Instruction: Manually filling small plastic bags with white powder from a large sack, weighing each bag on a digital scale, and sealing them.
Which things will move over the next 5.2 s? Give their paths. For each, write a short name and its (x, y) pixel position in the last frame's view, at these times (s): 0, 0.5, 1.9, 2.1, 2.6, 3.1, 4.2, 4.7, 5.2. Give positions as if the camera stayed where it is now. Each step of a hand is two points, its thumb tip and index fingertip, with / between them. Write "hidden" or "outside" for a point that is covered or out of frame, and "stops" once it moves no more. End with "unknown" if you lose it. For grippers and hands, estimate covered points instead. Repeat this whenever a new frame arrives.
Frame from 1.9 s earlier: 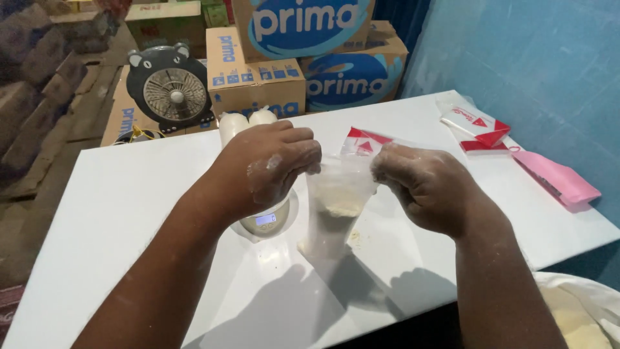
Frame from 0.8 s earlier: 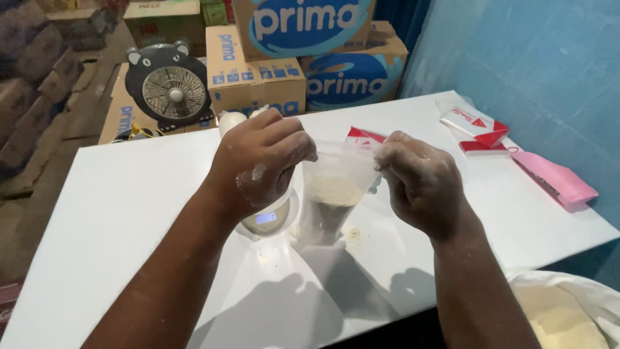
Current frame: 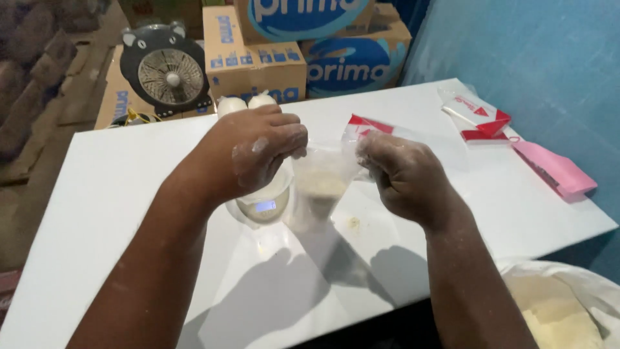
clear plastic bag of white powder: (320, 189) (325, 199) (347, 163) (348, 178) (341, 175) (346, 173) (351, 185) (343, 187) (346, 202)
left hand: (296, 148)/(302, 152) (296, 162)/(295, 171) (360, 94)/(354, 126) (366, 105)/(352, 122) (364, 86)/(359, 103) (358, 99)/(348, 129) (362, 123)/(368, 138) (366, 163)/(370, 129) (368, 154)/(379, 161)
right hand: (362, 152)/(362, 164) (369, 181)/(376, 149) (347, 262)/(332, 181) (347, 255)/(323, 175) (368, 247)/(337, 181) (287, 238)/(303, 207) (317, 224)/(324, 185) (332, 223)/(332, 186) (362, 180)/(361, 163)

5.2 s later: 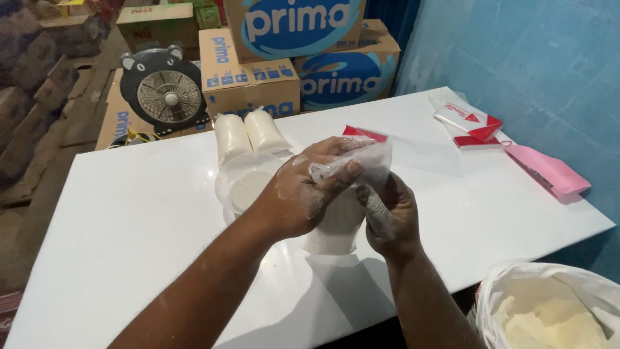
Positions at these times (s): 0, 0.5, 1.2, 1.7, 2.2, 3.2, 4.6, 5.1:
clear plastic bag of white powder: (339, 208) (323, 220) (323, 222) (328, 222) (324, 228) (321, 231) (321, 235) (322, 237)
left hand: (356, 160)/(369, 167) (326, 162)/(341, 184) (317, 171)/(313, 204) (319, 199)/(325, 211) (313, 209)/(319, 219) (313, 216)/(319, 222) (314, 223)/(317, 235) (315, 226)/(318, 230)
right hand: (355, 186)/(353, 170) (346, 183)/(338, 183) (343, 187)/(330, 188) (341, 198)/(333, 196) (329, 215)/(326, 208) (326, 220)/(323, 214) (327, 227)/(322, 221) (327, 228)/(322, 217)

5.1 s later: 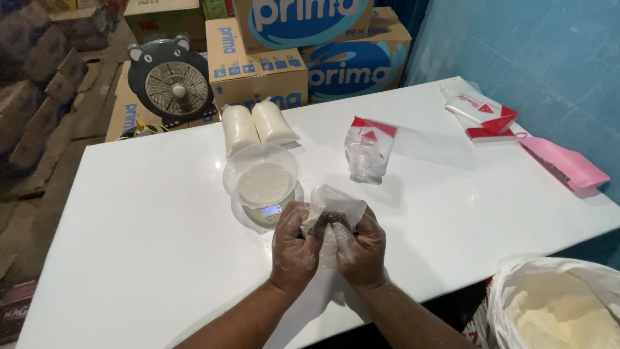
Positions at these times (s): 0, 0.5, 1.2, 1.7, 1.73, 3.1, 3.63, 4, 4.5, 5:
clear plastic bag of white powder: (330, 227) (329, 227) (333, 216) (332, 219) (331, 216) (334, 212) (331, 209) (331, 201) (335, 214) (334, 216)
left hand: (323, 215)/(327, 220) (321, 213)/(317, 223) (315, 185)/(332, 186) (308, 192)/(319, 192) (306, 190)/(318, 192) (322, 215)/(335, 205) (319, 209)/(333, 206) (302, 176)/(317, 197) (320, 166)/(332, 189) (327, 180)/(343, 183)
right hand: (335, 218)/(330, 207) (336, 214)/(328, 209) (353, 188)/(338, 188) (359, 190)/(343, 188) (359, 189)/(343, 188) (333, 219)/(333, 230) (341, 216)/(333, 218) (355, 182)/(344, 188) (370, 177)/(359, 181) (354, 161)/(346, 176)

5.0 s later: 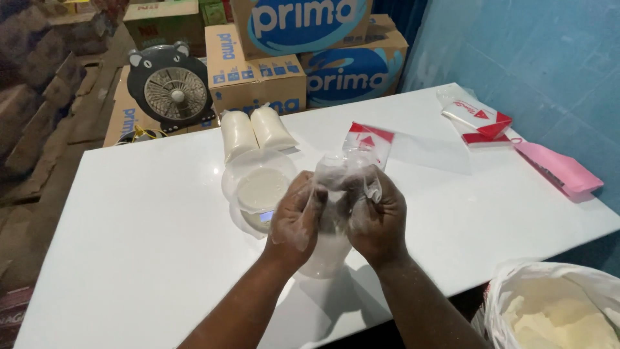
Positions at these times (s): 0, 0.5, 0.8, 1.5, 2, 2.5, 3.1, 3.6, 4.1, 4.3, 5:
clear plastic bag of white powder: (332, 221) (347, 216) (341, 231) (355, 204) (338, 198) (333, 217) (332, 210) (347, 209) (348, 236) (360, 227) (358, 200)
left hand: (326, 186)/(341, 188) (355, 278)/(332, 206) (331, 274)/(364, 236) (353, 272)/(345, 200) (361, 242)/(337, 197) (358, 240)/(337, 202) (350, 241)/(331, 198) (363, 265)/(338, 207) (336, 263)/(369, 204) (357, 270)/(376, 205) (374, 252)/(351, 195)
right hand: (352, 167)/(345, 182) (381, 135)/(364, 156) (371, 141)/(365, 169) (397, 118)/(379, 156) (369, 129)/(350, 157) (300, 172)/(327, 173) (294, 164)/(332, 170) (314, 148)/(343, 158) (321, 133)/(324, 145) (342, 113)/(338, 136) (327, 129)/(347, 142)

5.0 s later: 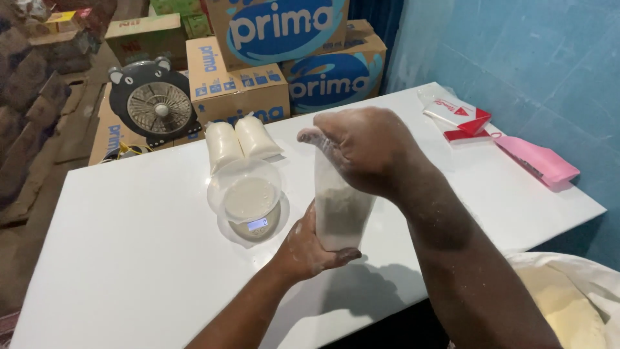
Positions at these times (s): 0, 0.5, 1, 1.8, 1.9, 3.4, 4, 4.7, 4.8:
clear plastic bag of white powder: (341, 206) (333, 201) (332, 196) (327, 212) (326, 210) (311, 240) (313, 235) stops
left hand: (360, 255)/(337, 200) (355, 235)/(319, 189) (357, 226)/(314, 190) (350, 240)/(322, 166) (345, 243)/(321, 171) (344, 225)/(343, 233) (345, 226)/(333, 232) (344, 246)/(340, 222) (346, 245)/(341, 222)
right hand: (305, 138)/(326, 150) (312, 144)/(319, 151) (313, 128)/(312, 138) (297, 158)/(307, 161) (291, 158)/(307, 160) (326, 186)/(319, 178) (359, 208)/(327, 191) (354, 198)/(334, 207) (355, 196)/(348, 203)

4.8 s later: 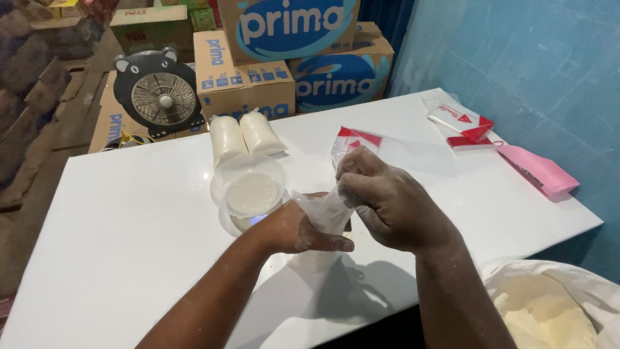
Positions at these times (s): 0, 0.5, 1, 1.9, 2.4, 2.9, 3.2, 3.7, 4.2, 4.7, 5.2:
clear plastic bag of white powder: (324, 236) (320, 236) (321, 243) (321, 261) (323, 244) (324, 267) (317, 266) (323, 269) (340, 276) (336, 265) (330, 269)
left hand: (351, 249)/(346, 225) (351, 217)/(362, 237) (352, 229)/(349, 228) (347, 234)/(340, 219) (357, 238)/(350, 233) (355, 242)/(344, 241) (348, 233)/(343, 234) (354, 235)/(346, 234) (346, 234)/(350, 208) (352, 263)/(359, 250) (344, 219)/(345, 233)
right hand: (364, 200)/(357, 206) (364, 208)/(359, 204) (356, 211)/(353, 206) (309, 213)/(319, 221) (335, 158)/(357, 170) (301, 211)/(317, 211) (306, 207)/(307, 188) (362, 226)/(363, 231) (351, 273)/(365, 267) (365, 254)/(384, 263) (367, 261)/(363, 270)

